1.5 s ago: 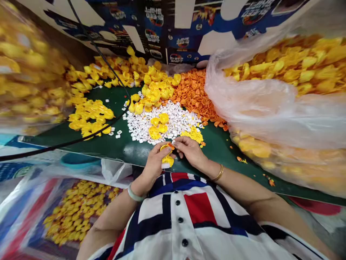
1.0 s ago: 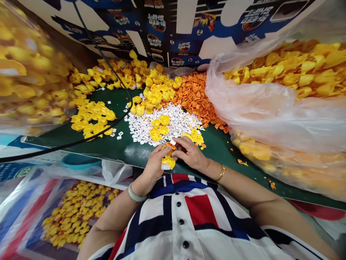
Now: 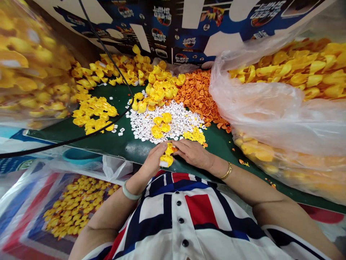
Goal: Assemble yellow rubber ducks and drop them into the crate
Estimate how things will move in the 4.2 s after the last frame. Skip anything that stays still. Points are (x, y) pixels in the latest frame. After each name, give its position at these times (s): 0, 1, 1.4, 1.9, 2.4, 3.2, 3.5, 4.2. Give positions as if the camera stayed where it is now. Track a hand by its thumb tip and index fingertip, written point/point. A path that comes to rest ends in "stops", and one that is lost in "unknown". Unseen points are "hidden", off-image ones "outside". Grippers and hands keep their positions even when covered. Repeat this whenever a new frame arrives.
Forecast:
yellow duck half shell with white label: (167, 156) (163, 158) (167, 144) (167, 141) (160, 147) (147, 146) (150, 148) (155, 149)
plain yellow duck half shell: (157, 129) (157, 129) (157, 129) (157, 129) (157, 129) (172, 148) (174, 151) (158, 147)
orange duck beak: (174, 149) (169, 150) (174, 137) (171, 133) (164, 139) (150, 136) (154, 138) hidden
left hand: (168, 144)/(172, 141) (166, 150)/(171, 142) (168, 133)/(173, 129) (166, 130)/(169, 127) (155, 136)/(160, 137) (142, 138)/(147, 136) (146, 136)/(151, 135) (144, 132)/(162, 132)
right hand: (174, 153)/(170, 142) (187, 147)/(184, 146) (185, 138)/(187, 140) (175, 152)/(173, 152) (172, 161)/(163, 157) (177, 146)/(174, 138) (176, 158)/(173, 144) (156, 160)/(150, 146)

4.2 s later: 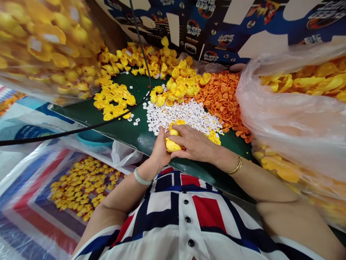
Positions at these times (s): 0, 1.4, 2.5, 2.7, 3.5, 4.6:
yellow duck half shell with white label: (170, 144) (172, 141) (158, 152) (160, 153) hidden hidden
plain yellow duck half shell: (174, 142) (173, 140) (160, 149) (162, 150) hidden hidden
left hand: (162, 125)/(179, 129) (176, 142)/(171, 129) (156, 132)/(161, 134) (159, 134)/(163, 135) (95, 173)/(85, 171) (138, 74)/(138, 70)
right hand: (171, 155)/(167, 140) (175, 154)/(178, 138) (165, 156)/(162, 148) (166, 157)/(164, 150) (152, 172)/(146, 160) (156, 171)/(147, 164)

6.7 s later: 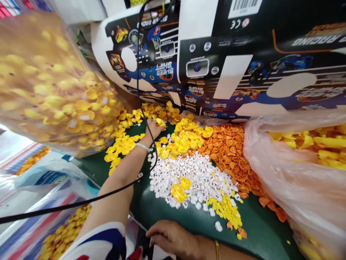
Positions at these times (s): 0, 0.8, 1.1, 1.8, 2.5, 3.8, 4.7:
yellow duck half shell with white label: hidden hidden hidden (168, 226) (163, 234) (191, 239) (151, 257)
orange duck beak: hidden hidden hidden hidden hidden (210, 210) (159, 237)
yellow duck shell piece: (161, 123) (154, 124) stops
plain yellow duck half shell: hidden (145, 149) (143, 163) stops
left hand: (164, 127)/(159, 126) (147, 169)/(139, 153) (152, 202)/(152, 184) (171, 216)/(175, 203) (160, 213)/(168, 213) (203, 231)/(200, 218) (158, 244)/(157, 234)
right hand: (151, 248)/(140, 238) (154, 231)/(148, 226) (161, 219)/(168, 187) (205, 235)/(198, 226) (183, 198)/(184, 194) (210, 209)/(213, 210) (170, 225)/(167, 222)

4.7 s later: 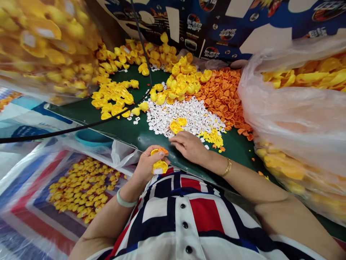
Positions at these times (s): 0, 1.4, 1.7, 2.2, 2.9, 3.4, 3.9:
yellow duck half shell with white label: (159, 162) (177, 161) (176, 161) (169, 155) (174, 150) stops
orange duck beak: (164, 151) (186, 155) (184, 162) (177, 146) (181, 144) (185, 140) (183, 145)
left hand: (165, 153)/(162, 151) (185, 160)/(184, 153) (185, 168)/(185, 163) (178, 148)/(178, 145) (182, 146)/(179, 142) (172, 133)/(178, 138) (173, 131)/(180, 139)
right hand: (172, 143)/(169, 143) (189, 153)/(185, 155) (188, 164)/(185, 167) (189, 146)/(188, 149) (183, 140)/(183, 141) (184, 145)/(183, 137) (181, 149)/(182, 142)

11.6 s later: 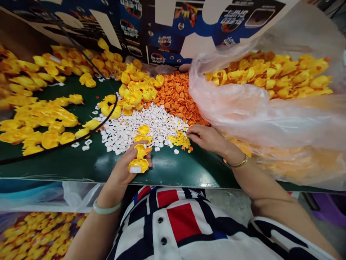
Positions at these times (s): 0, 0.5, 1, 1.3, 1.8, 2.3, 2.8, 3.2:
yellow duck half shell with white label: (139, 160) (141, 161) (146, 155) (149, 155) (151, 156) (150, 159) (139, 163) (126, 163)
orange duck beak: (148, 150) (150, 152) (152, 146) (154, 145) (155, 146) (156, 148) (145, 152) (131, 151)
left hand: (137, 149)/(147, 143) (140, 150)/(148, 144) (141, 139)/(150, 137) (142, 139)/(150, 138) (145, 141)/(151, 141) (144, 145)/(153, 142) (130, 146)/(143, 144) (116, 146)/(130, 143)
right hand: (191, 134)/(187, 136) (179, 148)/(182, 148) (173, 149)/(173, 150) (158, 168)/(158, 166) (161, 165)/(160, 163) (193, 130)/(192, 129) (177, 153)/(178, 153) (175, 141)/(169, 140)

